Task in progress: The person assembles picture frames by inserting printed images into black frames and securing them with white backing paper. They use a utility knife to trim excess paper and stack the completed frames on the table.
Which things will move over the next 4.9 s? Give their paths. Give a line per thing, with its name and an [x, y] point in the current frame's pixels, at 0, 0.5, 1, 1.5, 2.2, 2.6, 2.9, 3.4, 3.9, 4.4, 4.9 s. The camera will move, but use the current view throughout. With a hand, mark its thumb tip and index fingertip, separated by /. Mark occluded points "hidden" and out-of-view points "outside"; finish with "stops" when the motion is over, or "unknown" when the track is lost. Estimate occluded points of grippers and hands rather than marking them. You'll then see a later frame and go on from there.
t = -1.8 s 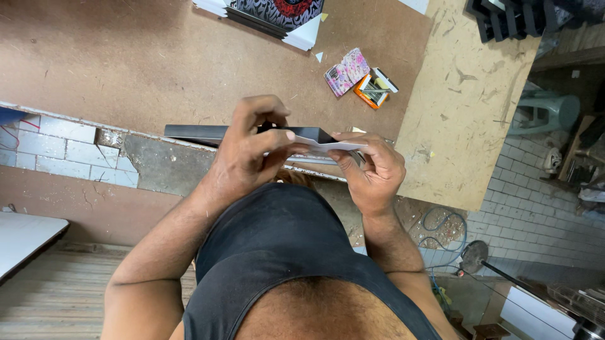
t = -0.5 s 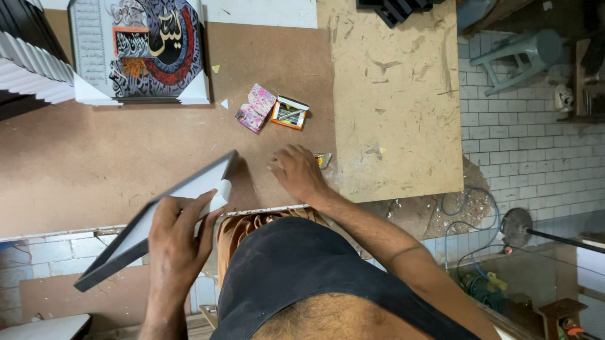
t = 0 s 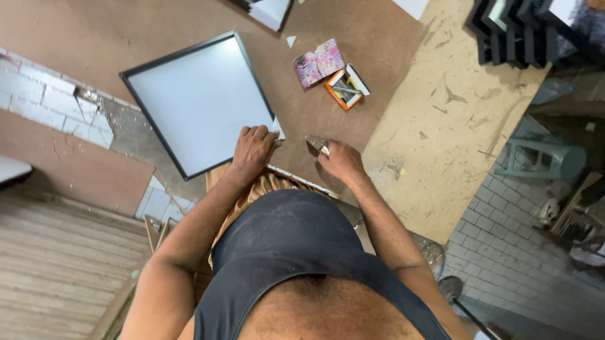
black picture frame with calligraphy print: [200, 104] [199, 122] [203, 116] [185, 138] [147, 123] [148, 113] [159, 106] [163, 112] [142, 78] [179, 79] [179, 82]
metal staple gun with yellow trim: [320, 147] [295, 147] [307, 149] [308, 159] [308, 159] [308, 159] [308, 159] [308, 159] [312, 151] [312, 150] [264, 139]
white paper corner protector: [276, 127] [278, 137] [279, 137] [285, 143] [255, 152] hidden hidden hidden [235, 68] [226, 24] [229, 23]
white paper corner protector: hidden hidden hidden [317, 71] [291, 92] [236, 107] [228, 100] [228, 134] [230, 115] [254, 123] [256, 125]
left hand: [279, 143]/[277, 135] [282, 150]/[276, 142] [267, 163]/[262, 138] [158, 202]/[156, 192] [224, 134]/[201, 83] [223, 118]/[196, 60] [214, 118]/[197, 101] [212, 146]/[205, 110] [221, 132]/[223, 110] [253, 140]/[251, 131] [254, 141]/[251, 130]
right hand: [320, 155]/[327, 149] [291, 155]/[306, 152] [299, 156]/[317, 150] [302, 85]/[313, 83] [307, 125]/[318, 115] [266, 123]/[275, 111] [263, 121]/[270, 111] [233, 111]/[229, 116] [318, 145]/[328, 126] [315, 158]/[322, 148] [266, 148]/[281, 148]

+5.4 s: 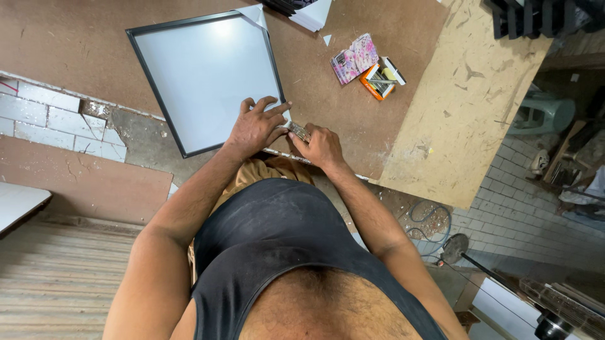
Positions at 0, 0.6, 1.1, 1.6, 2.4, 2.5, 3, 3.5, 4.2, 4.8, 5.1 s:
black picture frame with calligraphy print: [208, 81] [237, 82] [276, 126] [226, 102] [218, 94] [215, 94] [213, 114] [199, 98] [205, 83] [212, 88] [214, 93]
metal staple gun with yellow trim: [300, 132] [342, 144] [342, 144] [342, 144] [342, 144] [342, 144] [342, 144] [342, 144] [317, 131] [302, 131] [315, 144]
white paper corner protector: [253, 14] [289, 21] hidden hidden hidden hidden hidden hidden [123, 46] [132, 56] [135, 60]
white paper corner protector: [286, 118] [309, 125] [369, 137] hidden hidden hidden hidden [301, 84] [235, 8] [242, 13] [242, 19]
white paper corner protector: hidden hidden [369, 66] [340, 83] [286, 81] [290, 89] [275, 128] [269, 99] [280, 110] [286, 112] [284, 120]
left hand: [286, 134]/[280, 124] [204, 147]/[206, 142] [267, 135]/[279, 119] [299, 121]/[292, 69] [277, 102]/[268, 84] [271, 106]/[266, 85] [263, 139]/[268, 100] [260, 114]/[260, 89] [281, 125]/[279, 115] [289, 129]/[283, 122] [273, 142]/[267, 123]
right hand: [291, 135]/[306, 137] [352, 99]/[373, 96] [374, 73]/[372, 72] [355, 115]/[368, 100] [309, 102]/[321, 89] [302, 105]/[316, 88] [276, 105]/[269, 115] [302, 91]/[313, 89] [310, 139]/[325, 137] [295, 132]/[308, 133] [303, 141]/[319, 135]

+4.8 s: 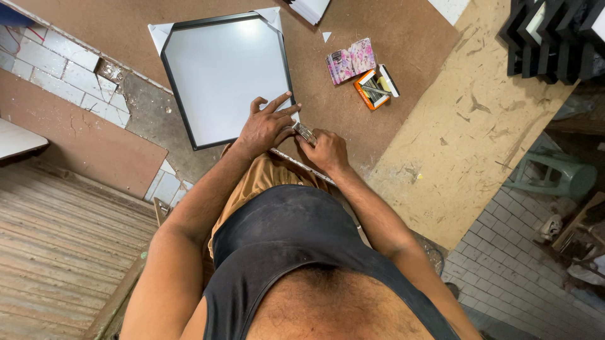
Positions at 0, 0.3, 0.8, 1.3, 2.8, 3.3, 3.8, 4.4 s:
black picture frame with calligraphy print: [229, 80] [229, 86] [231, 90] [245, 113] [238, 109] [240, 107] [228, 67] [233, 77]
metal staple gun with yellow trim: [305, 133] [314, 146] [333, 154] [333, 154] [333, 154] [333, 154] [329, 138] [311, 135]
white paper corner protector: [159, 35] [162, 40] [142, 43] [132, 89] [145, 94] [164, 75] [179, 124] [200, 139]
white paper corner protector: [270, 17] [270, 22] [265, 29] hidden hidden hidden [164, 8] [169, 28]
white paper corner protector: [295, 117] [291, 125] [320, 110] [345, 136] hidden hidden [278, 9] [279, 21]
white paper corner protector: hidden hidden [343, 61] [344, 59] [302, 119] [290, 125] [290, 115] [298, 120]
left hand: [294, 134]/[290, 127] [277, 144]/[274, 125] [193, 155]/[198, 145] [252, 120]/[256, 90] [279, 127]/[267, 111] [277, 129]/[292, 102] [292, 129]/[286, 119] [298, 135]/[292, 126]
right hand: [300, 138]/[312, 142] [306, 148]/[323, 146] [324, 73]/[343, 70] [334, 72]/[341, 72] [300, 132]/[307, 111] [288, 101]/[286, 121] [320, 156]/[333, 139] [303, 143]/[320, 148]

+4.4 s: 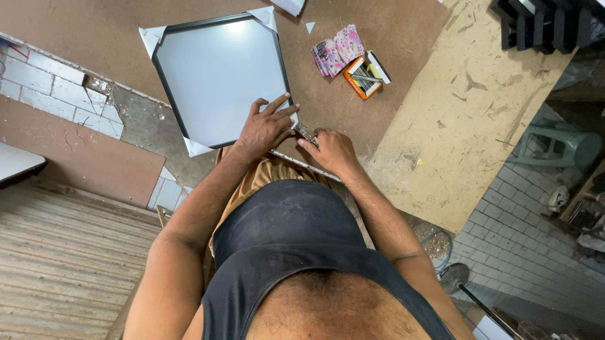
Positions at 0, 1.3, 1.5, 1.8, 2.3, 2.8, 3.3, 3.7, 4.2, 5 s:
black picture frame with calligraphy print: [223, 81] [276, 96] [302, 71] [324, 64] [324, 4] outside outside outside outside outside
metal staple gun with yellow trim: [308, 134] [364, 146] stops
white paper corner protector: [196, 147] [340, 41] [404, 29] [423, 12] outside outside outside outside outside outside
white paper corner protector: [151, 38] [131, 18] outside outside outside outside outside outside outside outside
white paper corner protector: [265, 17] [217, 145] [209, 124] [241, 109] [323, 105] [339, 44] [332, 31] [331, 27] [334, 29] outside
white paper corner protector: [294, 119] [331, 163] [333, 161] [357, 149] outside outside outside outside outside outside
left hand: [295, 134]/[288, 125] [274, 53]/outside [216, 53]/[184, 5] [217, 65]/[183, 1] [244, 2]/[254, 14] outside outside outside outside [219, 73]/[200, 51]
right hand: [300, 142]/[319, 144] [328, 122]/[329, 105] [356, 106]/[353, 93] [373, 101]/[381, 84] [382, 63]/[405, 58] [371, 16]/[370, 12] [314, 39]/[336, 32] [320, 35]/[332, 38] [324, 35]/[333, 36] [520, 51]/[511, 54]

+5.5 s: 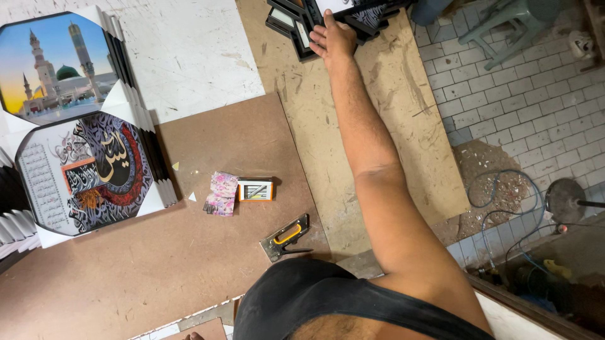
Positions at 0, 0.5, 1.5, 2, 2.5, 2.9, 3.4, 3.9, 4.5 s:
black picture frame with calligraphy print: [357, 5] [328, 59] outside outside outside outside outside outside [128, 318]
metal staple gun with yellow trim: [286, 237] [286, 237] [286, 237] [286, 237] [286, 237] [286, 237] [286, 237] [286, 237] [236, 255]
white paper corner protector: hidden hidden [209, 193] [166, 230] outside outside outside outside [196, 280]
left hand: [174, 305]/[164, 313] [153, 303]/[153, 302] outside outside outside outside outside outside [205, 286]/[197, 286]
right hand: [327, 8]/[324, 12] [345, 109]/[339, 105] [211, 219]/[219, 205] [181, 233]/[186, 227] outside outside outside outside [255, 266]/[246, 245]

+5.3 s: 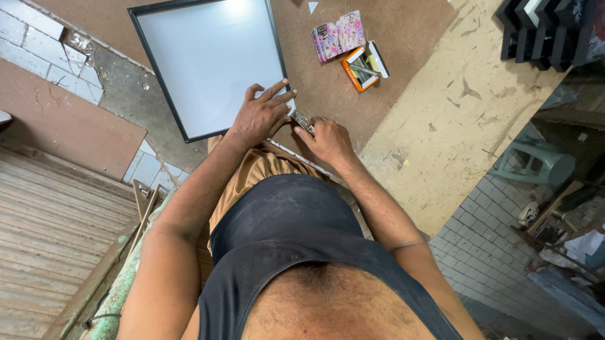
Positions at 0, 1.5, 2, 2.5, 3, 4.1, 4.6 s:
black picture frame with calligraphy print: [210, 66] [186, 87] [176, 60] [176, 54] [163, 47] [209, 54] [220, 67]
metal staple gun with yellow trim: [303, 121] [308, 142] [308, 142] hidden hidden [323, 129] [324, 131]
white paper corner protector: [290, 106] [298, 130] hidden hidden hidden outside [274, 2]
white paper corner protector: hidden [337, 53] [283, 74] [262, 79] [247, 94] [283, 101] [297, 106]
left hand: [290, 121]/[284, 114] [210, 99]/[212, 70] [249, 103]/[243, 27] [247, 80]/[230, 65] [217, 99]/[216, 73] [283, 115]/[278, 106] [296, 122]/[292, 113]
right hand: [297, 129]/[313, 131] [350, 59]/[354, 55] [301, 98]/[316, 89] [281, 95]/[291, 83] [246, 111]/[260, 87] [312, 149]/[328, 127] [317, 135]/[332, 138]

